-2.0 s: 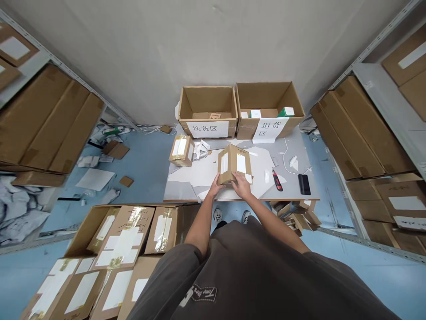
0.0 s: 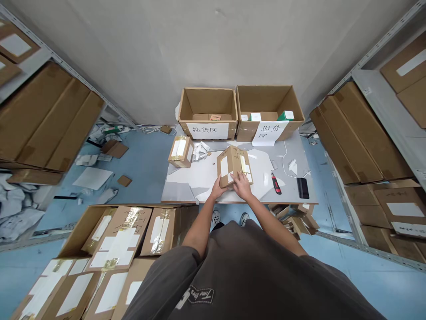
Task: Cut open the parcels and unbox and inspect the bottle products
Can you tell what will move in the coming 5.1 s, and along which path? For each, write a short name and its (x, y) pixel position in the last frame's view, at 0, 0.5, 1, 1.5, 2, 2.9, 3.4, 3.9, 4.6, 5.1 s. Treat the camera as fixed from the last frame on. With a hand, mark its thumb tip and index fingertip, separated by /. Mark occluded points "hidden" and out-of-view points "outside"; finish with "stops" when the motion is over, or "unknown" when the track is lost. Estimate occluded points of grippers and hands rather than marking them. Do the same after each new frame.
right hand: (235, 185)/(231, 175) (227, 188)/(223, 177) (238, 188)/(236, 176) (239, 187)/(237, 175) (229, 193)/(222, 180) (237, 187)/(236, 177) (234, 185)/(232, 174) (229, 192)/(224, 181) (240, 186)/(237, 176) (241, 187)/(238, 176)

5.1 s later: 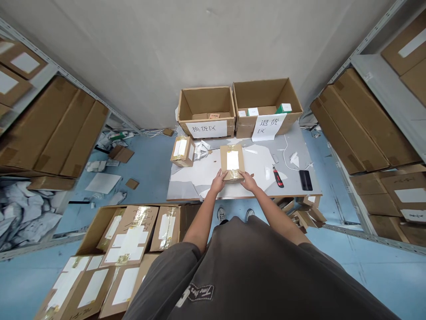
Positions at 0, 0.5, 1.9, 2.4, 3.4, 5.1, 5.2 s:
taped cardboard parcel with white labels: (232, 163) (232, 163) (229, 165) (229, 164) (229, 166) stops
red and black utility knife: (278, 177) (278, 177) (278, 176) (277, 175) (269, 161) (229, 161) (227, 161)
left hand: (224, 183)/(227, 171) (224, 183)/(227, 171) (235, 188)/(231, 174) (234, 186)/(230, 172) (235, 186)/(231, 173) (230, 179)/(218, 167) (230, 179)/(218, 167)
right hand: (242, 182)/(239, 171) (242, 180)/(240, 169) (263, 176)/(266, 168) (277, 181)/(279, 175) (270, 168)/(270, 160) (228, 163)/(229, 159) unknown

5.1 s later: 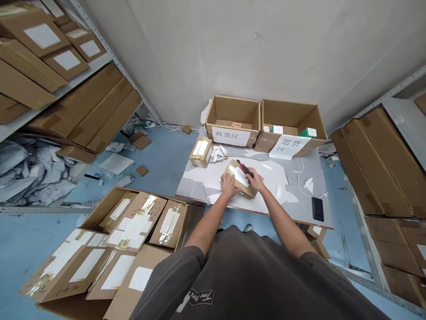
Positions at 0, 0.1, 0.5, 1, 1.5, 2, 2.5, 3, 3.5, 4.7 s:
red and black utility knife: (246, 171) (244, 171) (237, 171) (238, 172) (242, 174) (248, 178) (257, 183) (263, 190) (266, 193) (267, 198)

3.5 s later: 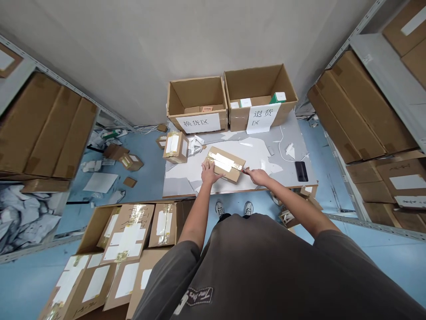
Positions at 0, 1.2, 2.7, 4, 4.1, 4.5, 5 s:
red and black utility knife: (247, 172) (250, 176) (256, 175) (258, 168) (256, 168) (255, 167) (253, 166)
right hand: (252, 176)/(246, 171) (253, 180)/(249, 174) (258, 179)/(257, 173) (258, 170)/(258, 166) (255, 169)/(255, 167) stops

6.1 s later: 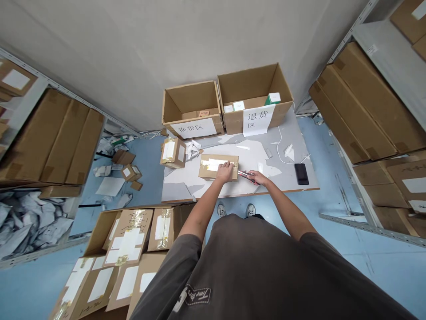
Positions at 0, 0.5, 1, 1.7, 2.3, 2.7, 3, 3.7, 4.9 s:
red and black utility knife: (248, 176) (255, 173) (252, 166) (249, 175) (247, 173) (246, 170) (249, 170) (252, 165) (245, 160)
left hand: (231, 179)/(233, 167) (230, 171)/(232, 163) (230, 167)/(233, 158) (230, 166)/(234, 158) (230, 167)/(233, 159) (231, 167)/(233, 160) (230, 168)/(232, 160) (229, 172)/(233, 162) (220, 187)/(229, 167)
right hand: (247, 177)/(248, 177) (254, 173)/(255, 173) (252, 167)/(253, 164) (248, 177)/(249, 175) (247, 176)/(246, 171) (248, 174)/(247, 170) (250, 173)/(248, 169) (253, 169)/(253, 164) (243, 165)/(245, 160)

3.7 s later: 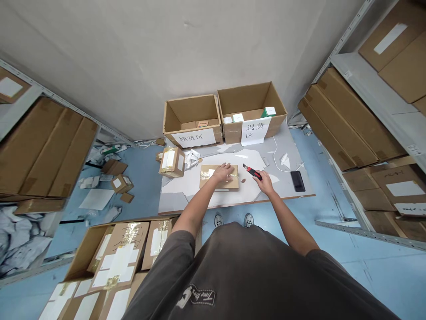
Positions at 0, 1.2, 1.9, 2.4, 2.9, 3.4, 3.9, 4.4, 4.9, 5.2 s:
red and black utility knife: (253, 172) (246, 168) (246, 167) (248, 171) (250, 170) (249, 169) (244, 173) (246, 172) (248, 179) (254, 176)
left hand: (230, 180)/(233, 170) (221, 195)/(230, 175) (224, 181)/(218, 167) (220, 194)/(229, 173) (236, 183)/(227, 167) (236, 182)/(230, 167) (233, 185)/(230, 169) (232, 186)/(230, 170) (232, 185)/(231, 170) (230, 174)/(230, 166)
right hand: (254, 176)/(253, 171) (245, 172)/(246, 167) (245, 173)/(245, 168) (247, 175)/(247, 170) (249, 174)/(249, 169) (252, 170)/(250, 171) (245, 173)/(247, 176) (247, 173)/(249, 175) (247, 178)/(249, 181) (252, 173)/(254, 177)

